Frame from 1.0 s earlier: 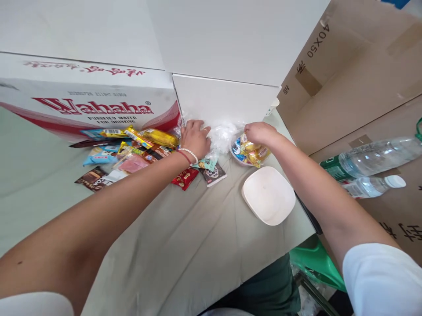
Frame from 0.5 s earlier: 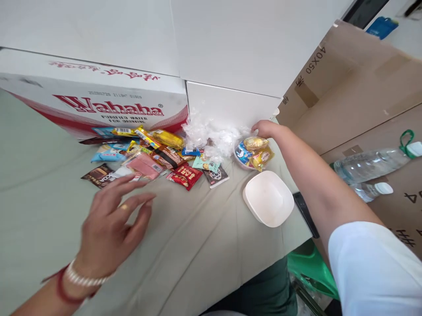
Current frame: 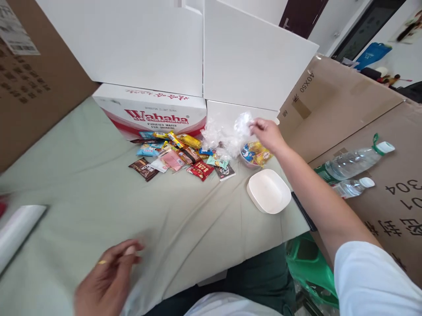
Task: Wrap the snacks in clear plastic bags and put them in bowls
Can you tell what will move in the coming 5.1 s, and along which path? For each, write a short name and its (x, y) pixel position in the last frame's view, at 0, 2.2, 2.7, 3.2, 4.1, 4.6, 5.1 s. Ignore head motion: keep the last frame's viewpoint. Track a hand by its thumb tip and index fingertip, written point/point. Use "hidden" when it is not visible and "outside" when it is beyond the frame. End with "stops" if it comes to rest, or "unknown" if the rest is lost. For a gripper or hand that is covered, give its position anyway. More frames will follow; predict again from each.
bowl filled with wrapped snacks: (255, 154) (276, 125) (274, 129) stops
clear plastic bag: hidden hidden (190, 255) (183, 266) (201, 231) (187, 238) (184, 248)
crumpled clear plastic bag: (243, 124) (235, 147) hidden hidden hidden hidden hidden
right hand: (250, 130)/(247, 131) (268, 137)/(267, 134) (194, 244)/(197, 209) (184, 257)/(189, 221) (210, 240)/(210, 236) (207, 246)/(211, 231) (240, 216)/(217, 219)

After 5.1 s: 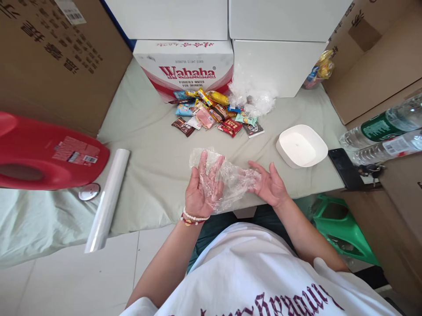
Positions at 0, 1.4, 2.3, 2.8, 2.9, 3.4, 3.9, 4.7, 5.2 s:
clear plastic bag: (223, 180) (224, 196) (212, 173) (215, 168) (214, 169) (220, 173) (214, 170) (216, 168) (220, 172)
pink snack packet: (205, 118) (205, 118) (205, 118) (205, 118) (205, 118) (205, 118) (205, 118) (202, 117) (199, 133)
left hand: (195, 164)/(204, 153) (201, 186)/(209, 194) (181, 167)/(186, 156) (185, 163)/(187, 163) (185, 172)/(177, 169) (203, 173)/(202, 160) (207, 177)/(200, 159) stops
right hand: (270, 161)/(248, 164) (251, 167)/(235, 170) (224, 167)/(227, 156) (237, 163)/(242, 165) (237, 168)/(242, 169) (246, 171)/(248, 167) (227, 180)/(218, 168) (202, 115)/(205, 106) (198, 129)/(196, 130)

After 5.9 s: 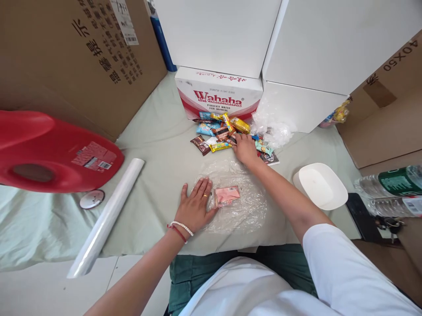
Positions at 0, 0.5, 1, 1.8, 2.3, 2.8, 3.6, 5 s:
clear plastic bag: (235, 198) (234, 198) (234, 198) (234, 199) (234, 198) (234, 203) (234, 204) (233, 209)
small red snack packet: hidden hidden hidden hidden (240, 128) (224, 198) (248, 206) (232, 200)
left hand: (217, 205)/(214, 182) (217, 205)/(214, 181) (217, 204)/(214, 181) (216, 204)/(214, 182) (217, 204)/(213, 181) (218, 205)/(214, 182) (213, 217)/(213, 198) (202, 240)/(210, 221)
right hand: (235, 145)/(237, 136) (228, 137)/(229, 128) (250, 130)/(247, 121) (252, 135)/(251, 136) (243, 130)/(243, 134) (223, 193)/(226, 188) (252, 211)/(244, 201) (259, 239)/(254, 222)

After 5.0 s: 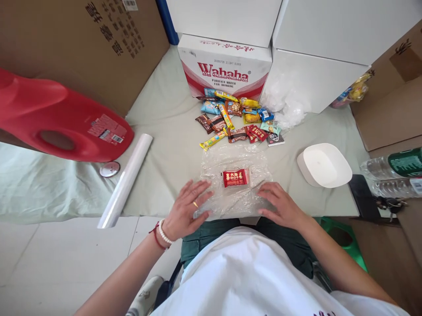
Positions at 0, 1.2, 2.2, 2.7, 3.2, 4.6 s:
clear plastic bag: (235, 182) (231, 169) (246, 176) (241, 176) (222, 175) (311, 158)
pink snack packet: hidden hidden hidden (234, 172) hidden (311, 157)
left hand: (207, 207)/(214, 191) (208, 167)/(202, 157) (231, 173)/(233, 173) (239, 189)/(244, 176) (226, 203)/(231, 192) (213, 191)/(214, 190)
right hand: (259, 209)/(254, 194) (231, 153)/(229, 145) (238, 190)/(227, 186) (256, 176)/(255, 175) (217, 176)/(224, 169) (322, 169)/(321, 166)

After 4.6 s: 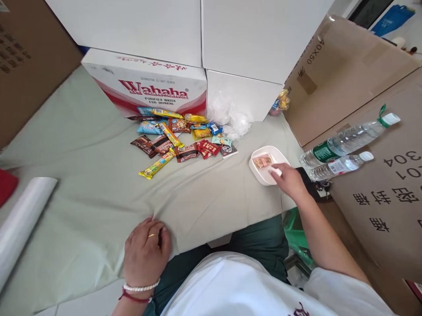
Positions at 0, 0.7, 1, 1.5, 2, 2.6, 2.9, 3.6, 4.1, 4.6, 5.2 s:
clear plastic bag: (263, 162) (264, 148) stops
clear plastic bag: hidden (228, 132) (229, 163) (222, 206) (223, 200) (222, 200) (223, 202) (204, 209) (212, 210) (224, 227) (207, 208)
pink snack packet: (262, 162) (264, 148) stops
left hand: (164, 229)/(165, 227) (163, 231)/(166, 227) (159, 226)/(160, 221) (221, 211)/(212, 206) (199, 203)/(196, 207) (189, 201)/(182, 204) (186, 206)/(179, 210) (181, 229)/(183, 206) (181, 204)/(182, 214) (191, 213)/(206, 198) (168, 212)/(162, 204)
right hand: (271, 171)/(271, 167) (235, 141)/(230, 133) (234, 161)/(234, 159) (232, 197)/(235, 200) (242, 191)/(241, 195) (245, 204)/(246, 204) (254, 200)/(253, 197) (221, 194)/(217, 192) (238, 194)/(240, 196) (216, 216)/(206, 200) (207, 176)/(211, 180)

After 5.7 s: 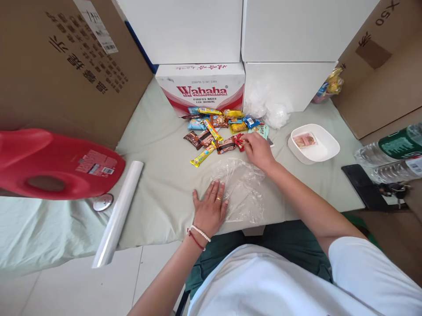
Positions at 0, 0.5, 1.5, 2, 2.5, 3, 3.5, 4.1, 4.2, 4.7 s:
clear plastic bag: (241, 189) (241, 192) (240, 190) (242, 194) (241, 188) (238, 194) (240, 196) (228, 193) (228, 194) (241, 196)
light blue snack packet: (196, 125) (196, 125) (196, 125) (196, 125) (196, 125) (196, 125) (196, 125) (193, 125) (193, 124) (232, 155)
left hand: (227, 200)/(227, 184) (226, 205)/(226, 189) (227, 207)/(224, 189) (226, 206)/(221, 188) (227, 205)/(218, 187) (225, 195)/(228, 178) (221, 192)/(217, 174) stops
right hand: (241, 143)/(235, 142) (251, 157)/(248, 156) (227, 147)/(231, 148) (245, 173)/(249, 165) (263, 136)/(265, 135) (244, 223)/(234, 212) (284, 211)/(272, 200) (201, 123)/(201, 125) (200, 120)/(200, 123) (239, 148)/(243, 152)

